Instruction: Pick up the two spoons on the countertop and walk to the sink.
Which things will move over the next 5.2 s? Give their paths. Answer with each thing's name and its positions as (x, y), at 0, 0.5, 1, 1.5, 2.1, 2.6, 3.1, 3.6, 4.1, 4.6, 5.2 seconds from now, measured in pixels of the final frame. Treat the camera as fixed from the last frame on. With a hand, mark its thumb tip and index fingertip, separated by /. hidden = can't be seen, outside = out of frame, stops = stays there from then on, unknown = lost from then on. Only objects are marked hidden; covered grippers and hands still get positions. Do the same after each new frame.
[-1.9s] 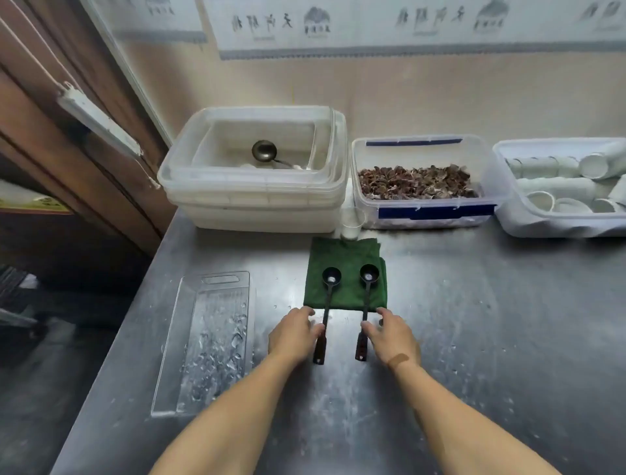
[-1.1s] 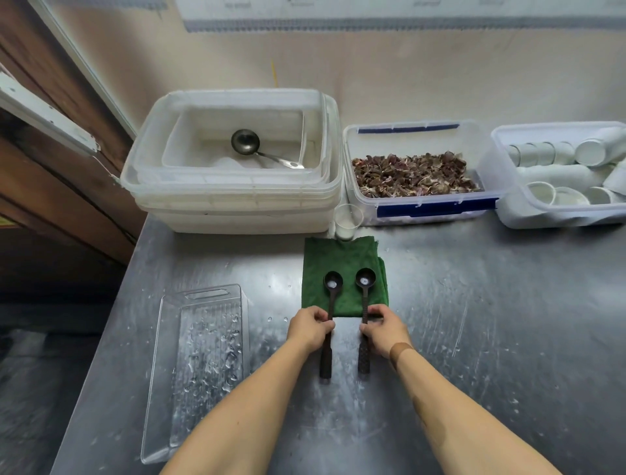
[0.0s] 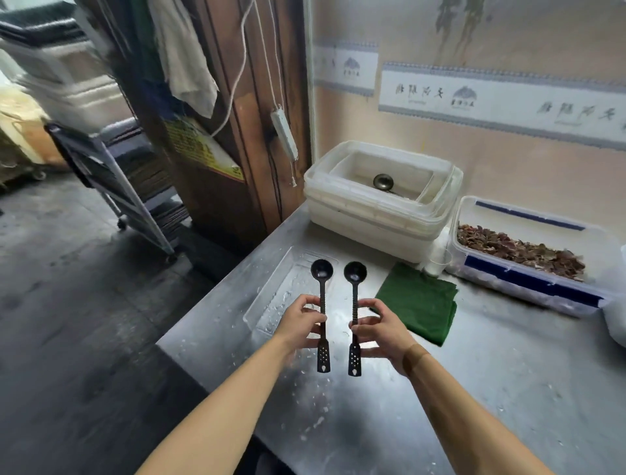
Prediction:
black long-handled spoon: (323, 315) (202, 356) outside outside hidden hidden hidden hidden hidden hidden hidden
black long-handled spoon: (355, 318) (233, 345) outside outside hidden hidden hidden hidden hidden hidden hidden
left hand: (321, 319)/(322, 306) (206, 357)/(205, 344) outside outside unknown
right hand: (352, 333)/(350, 310) (234, 351)/(231, 339) outside outside unknown

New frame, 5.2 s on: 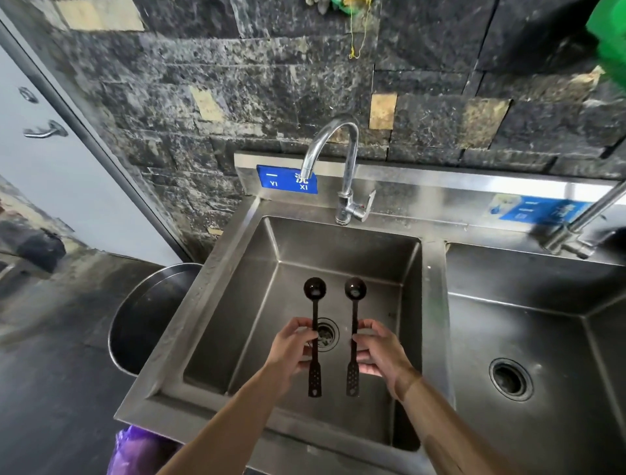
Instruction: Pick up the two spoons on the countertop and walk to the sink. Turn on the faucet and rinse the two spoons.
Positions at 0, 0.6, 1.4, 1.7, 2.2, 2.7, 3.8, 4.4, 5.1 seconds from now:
black long-handled spoon: (315, 336) (297, 319) (293, 359) (292, 365) (287, 372) (287, 365) stops
black long-handled spoon: (354, 336) (328, 326) (336, 372) (336, 382) stops
left hand: (315, 336)/(319, 330) (298, 318)/(299, 316) (292, 363)/(293, 358) (290, 370)/(290, 364) (284, 378)/(285, 371) (288, 359)/(283, 362) (254, 224)/(251, 210) stops
right hand: (354, 336)/(348, 328) (329, 329)/(326, 323) (339, 381)/(337, 373) (339, 391)/(338, 382) (337, 391)/(337, 384) (341, 374)/(337, 372) (366, 194)/(373, 204) (372, 199)/(370, 210) (373, 200)/(370, 210)

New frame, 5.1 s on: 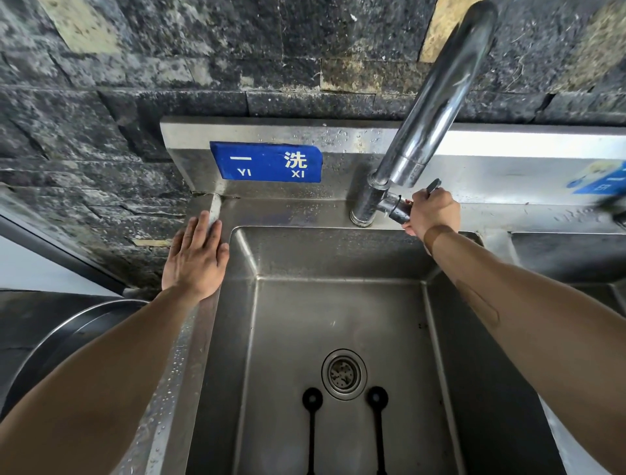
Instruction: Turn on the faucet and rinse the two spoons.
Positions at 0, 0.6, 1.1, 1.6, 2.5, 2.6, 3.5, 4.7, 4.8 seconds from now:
black long-handled spoon: (312, 441) (312, 441) (312, 441) (312, 441) (312, 441) (312, 441) (316, 421) (291, 414) (290, 413)
left hand: (221, 245)/(212, 222) (221, 244)/(212, 222) (221, 244)/(212, 221) (221, 245)/(213, 222) (292, 401)/(282, 387) (303, 419)/(291, 408) (323, 420)/(307, 375) (297, 412)/(309, 391) (298, 410)/(309, 389)
right hand: (421, 187)/(414, 203) (422, 187)/(414, 203) (423, 187)/(414, 202) (423, 190)/(414, 205) (330, 396)/(332, 380) (320, 421)/(324, 399) (317, 396)/(315, 361) (306, 359)/(292, 342) (302, 358)/(292, 339)

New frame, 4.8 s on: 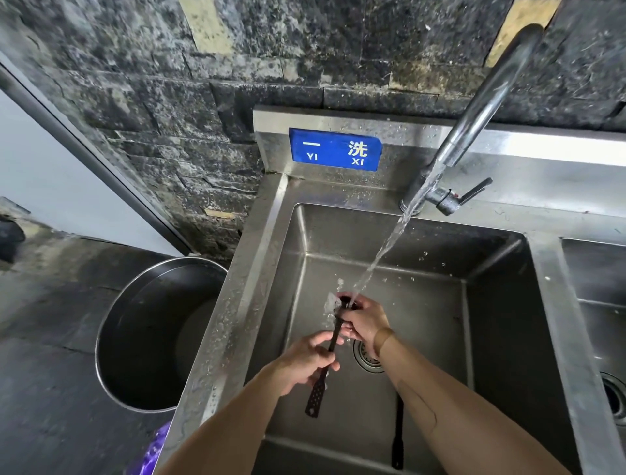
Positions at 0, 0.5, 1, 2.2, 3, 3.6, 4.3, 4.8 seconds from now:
black long-handled spoon: (329, 356) (336, 338) (371, 277) (338, 339) (346, 323) (346, 327) (348, 327) (349, 322)
left hand: (334, 357)/(346, 343) (343, 330)/(350, 328) (360, 256)/(379, 270) (334, 347)/(346, 353) (346, 334)/(346, 338) (342, 343)/(342, 345) (348, 341)/(351, 343) (343, 334)/(355, 328)
right hand: (342, 318)/(335, 301) (357, 302)/(348, 281) (393, 221)/(378, 220) (364, 288)/(353, 287) (358, 273)/(358, 278) (353, 274)/(356, 284) (356, 272)/(357, 276) (361, 295)/(365, 266)

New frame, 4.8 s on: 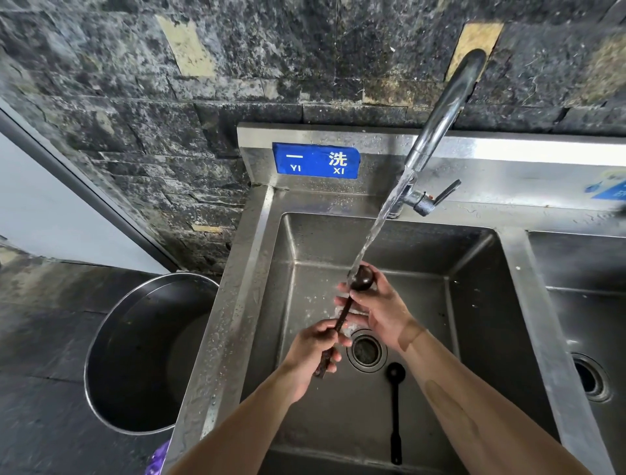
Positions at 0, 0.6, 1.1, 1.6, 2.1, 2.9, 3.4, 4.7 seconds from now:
black long-handled spoon: (340, 321) (366, 245) (354, 274) (325, 346) (354, 383) (344, 413) stops
black long-handled spoon: (395, 412) (395, 412) (395, 412) (395, 412) (395, 412) (395, 412) (397, 409) (337, 348)
left hand: (335, 333)/(347, 327) (344, 237)/(371, 256) (334, 272)/(361, 289) (323, 351)/(338, 359) (360, 389)/(359, 388) (341, 419)/(344, 420) (389, 406)/(382, 407) (331, 364)/(340, 365)
right hand: (349, 295)/(351, 267) (386, 202)/(381, 190) (373, 232)/(368, 220) (350, 302)/(344, 295) (373, 347)/(367, 335) (376, 392)/(368, 379) (398, 396)/(403, 390) (347, 330)/(347, 299)

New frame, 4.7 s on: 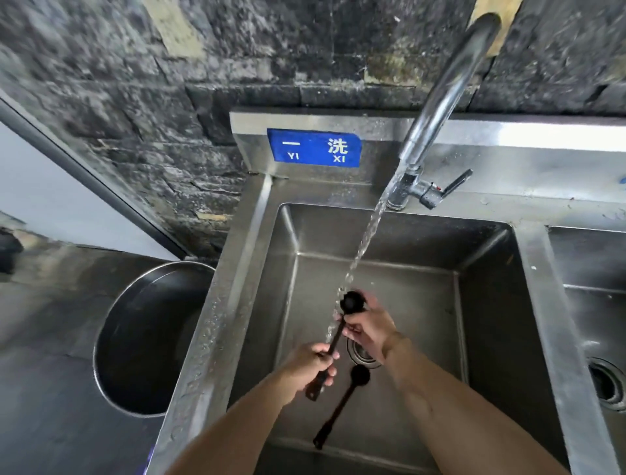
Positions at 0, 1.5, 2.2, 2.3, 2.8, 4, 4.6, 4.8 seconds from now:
black long-handled spoon: (334, 346) (315, 348) (348, 276) (356, 257) (369, 232) (318, 348) (335, 310) (350, 277)
left hand: (326, 363)/(334, 364) (306, 360)/(319, 360) (329, 279)/(345, 290) (328, 259)/(349, 273) (331, 237)/(356, 252) (315, 367)/(316, 363) (328, 320)/(333, 315) (323, 275)/(342, 285)
right hand: (344, 328)/(346, 295) (337, 321)/(330, 300) (377, 223)/(368, 220) (384, 206)/(375, 203) (396, 182)/(389, 176) (348, 307)/(338, 312) (369, 260)/(358, 260) (388, 226)/(377, 226)

